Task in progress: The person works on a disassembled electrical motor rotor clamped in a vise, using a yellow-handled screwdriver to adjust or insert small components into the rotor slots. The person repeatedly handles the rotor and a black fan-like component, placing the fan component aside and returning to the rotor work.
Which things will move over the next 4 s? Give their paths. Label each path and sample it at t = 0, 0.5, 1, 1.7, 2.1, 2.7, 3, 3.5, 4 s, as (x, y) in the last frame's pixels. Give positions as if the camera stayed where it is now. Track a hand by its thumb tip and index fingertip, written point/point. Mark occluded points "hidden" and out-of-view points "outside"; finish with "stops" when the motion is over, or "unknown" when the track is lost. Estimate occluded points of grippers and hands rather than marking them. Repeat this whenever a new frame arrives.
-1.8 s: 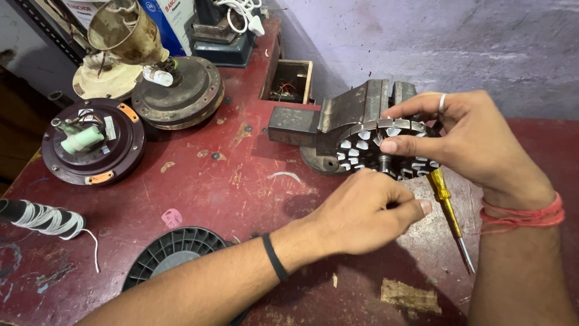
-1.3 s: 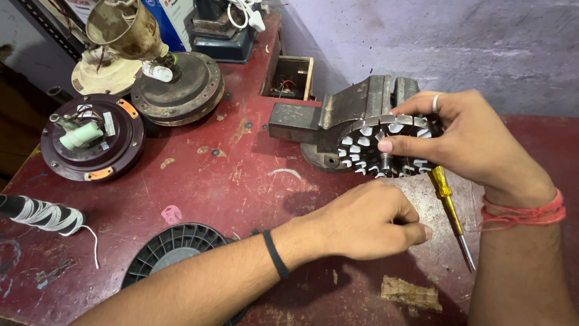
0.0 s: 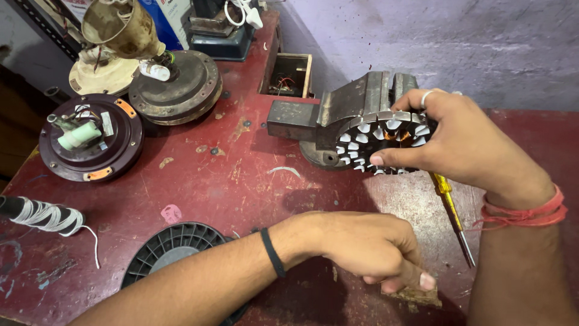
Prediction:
thin copper winding wire: hidden hidden hidden (392, 220) (382, 261) (385, 263) hidden hidden hidden
left hand: (434, 287)/(383, 291) (401, 301)/(357, 301) (406, 312)/(370, 313) (373, 223)/(392, 217) (397, 214)/(402, 235) (372, 244)/(400, 238) (396, 250)/(400, 263) (376, 313)/(387, 305) (371, 213)/(394, 200)
right hand: (377, 161)/(396, 127) (380, 145)/(388, 116) (421, 177)/(436, 163) (406, 231)/(399, 232) (403, 292)/(388, 272) (391, 288)/(379, 281) outside/(370, 304) (401, 206)/(391, 204) outside

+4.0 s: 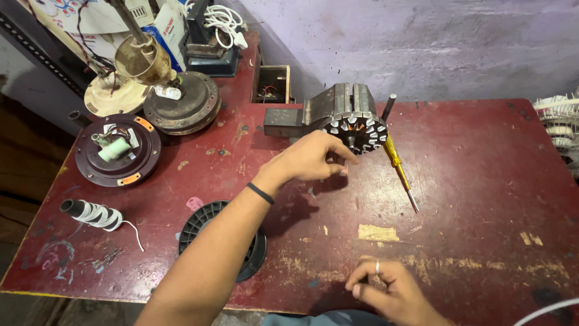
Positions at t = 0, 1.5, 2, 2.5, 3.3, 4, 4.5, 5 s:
left hand: (344, 171)/(358, 161) (352, 145)/(349, 144) (346, 122)/(351, 131) (348, 124)/(349, 138) (351, 129)/(351, 134) (371, 155)/(360, 178) (369, 208)/(348, 221) (369, 217)/(344, 229)
right hand: (357, 291)/(353, 289) (368, 121)/(370, 119) (353, 98)/(353, 97) (346, 96)/(352, 104) (354, 98)/(356, 102) (349, 106)/(352, 108) (356, 108)/(353, 107) (343, 141)/(360, 105)

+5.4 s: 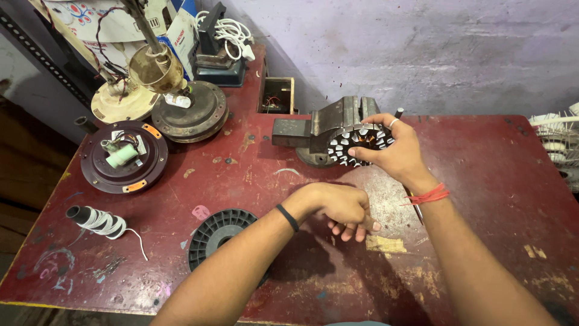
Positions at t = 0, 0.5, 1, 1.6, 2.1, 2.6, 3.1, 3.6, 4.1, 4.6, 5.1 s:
thin copper winding wire: hidden hidden hidden hidden hidden hidden hidden hidden (368, 168) (366, 167) (366, 189)
left hand: (379, 229)/(356, 239) (379, 229)/(355, 240) (382, 239)/(355, 249) (379, 251)/(355, 257) (379, 243)/(352, 250) (377, 247)/(353, 255) (381, 271)/(353, 274) (380, 281)/(354, 284) (382, 279)/(358, 283) (373, 271)/(358, 266) (363, 167)/(364, 153)
right hand: (351, 151)/(362, 124) (358, 146)/(365, 121) (358, 148)/(365, 123) (359, 145)/(369, 122) (368, 140)/(367, 129) (366, 148)/(367, 137) (363, 149)/(366, 134) (367, 146)/(369, 128) (375, 165)/(370, 164) (374, 165)/(368, 162) (367, 218)/(362, 213)

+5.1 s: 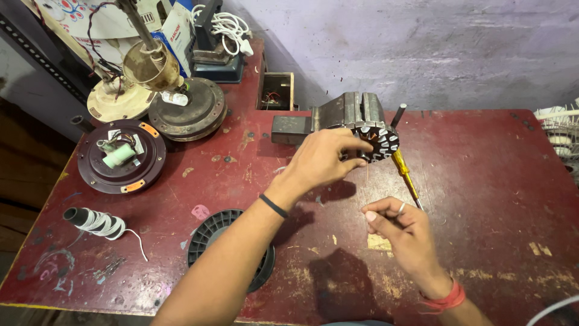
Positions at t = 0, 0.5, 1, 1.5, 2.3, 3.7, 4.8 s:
thin copper winding wire: (367, 187) (376, 139) hidden hidden hidden hidden hidden
left hand: (365, 166)/(365, 151) (363, 148)/(358, 149) (360, 146)/(354, 150) (357, 146)/(353, 155) (385, 190)/(367, 208) (383, 243)/(359, 250) (372, 253)/(370, 262)
right hand: (369, 217)/(364, 211) (390, 136)/(390, 129) (375, 111)/(375, 108) (360, 115)/(358, 113) (368, 120)/(362, 119) (372, 121)/(364, 117) (369, 140)/(376, 111)

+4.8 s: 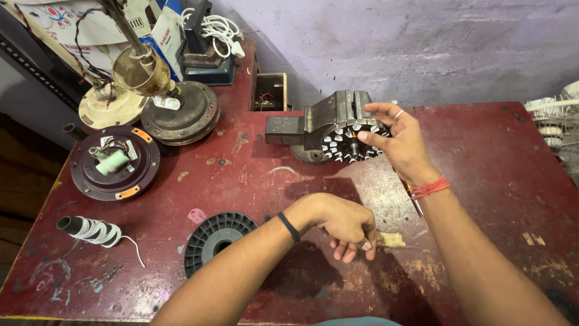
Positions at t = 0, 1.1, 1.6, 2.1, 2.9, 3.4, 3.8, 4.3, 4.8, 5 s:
thin copper winding wire: hidden hidden (354, 182) (357, 183) (361, 184) (362, 133) hidden hidden hidden hidden
left hand: (368, 249)/(366, 258) (369, 258)/(370, 269) (344, 177)/(352, 180) (366, 174)/(370, 178) (358, 164)/(362, 147) (353, 144)/(350, 144) (351, 138)/(347, 147) (351, 132)/(349, 147) stops
right hand: (361, 138)/(366, 109) (371, 152)/(372, 151) (362, 191)/(358, 191) (368, 204)/(353, 200) (361, 212)/(358, 207) (373, 122)/(371, 117) (368, 112)/(373, 108) (368, 122)/(363, 114) (359, 137)/(353, 117) (362, 139)/(355, 121)

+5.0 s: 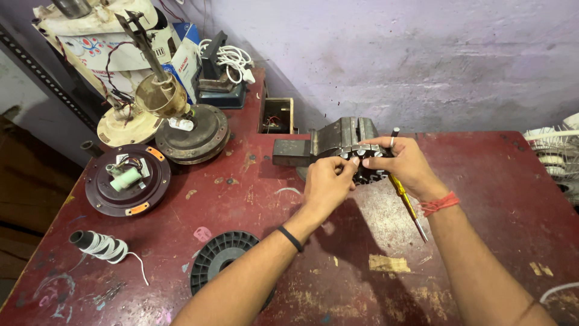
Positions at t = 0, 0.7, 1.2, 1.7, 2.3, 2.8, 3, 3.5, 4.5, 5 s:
yellow-handled screwdriver: (406, 202) (406, 202) (406, 202) (406, 202) (406, 202) (405, 199) (404, 198) (403, 197) (454, 143) (416, 117)
left hand: (356, 160)/(354, 176) (357, 198)/(362, 201) (362, 228)/(366, 231) (361, 238)/(365, 242) (361, 245)/(366, 250) (360, 252)/(364, 257) (358, 254)/(363, 259) (347, 249)/(339, 227) (362, 166)/(358, 142) (359, 165)/(357, 142)
right hand: (366, 165)/(360, 147) (362, 170)/(364, 157) (363, 169)/(363, 156) (364, 167)/(363, 156) (367, 167)/(365, 150) (365, 164)/(366, 152) (384, 164)/(385, 149) (405, 221)/(415, 208) (421, 166)/(413, 161) (377, 138)/(379, 135)

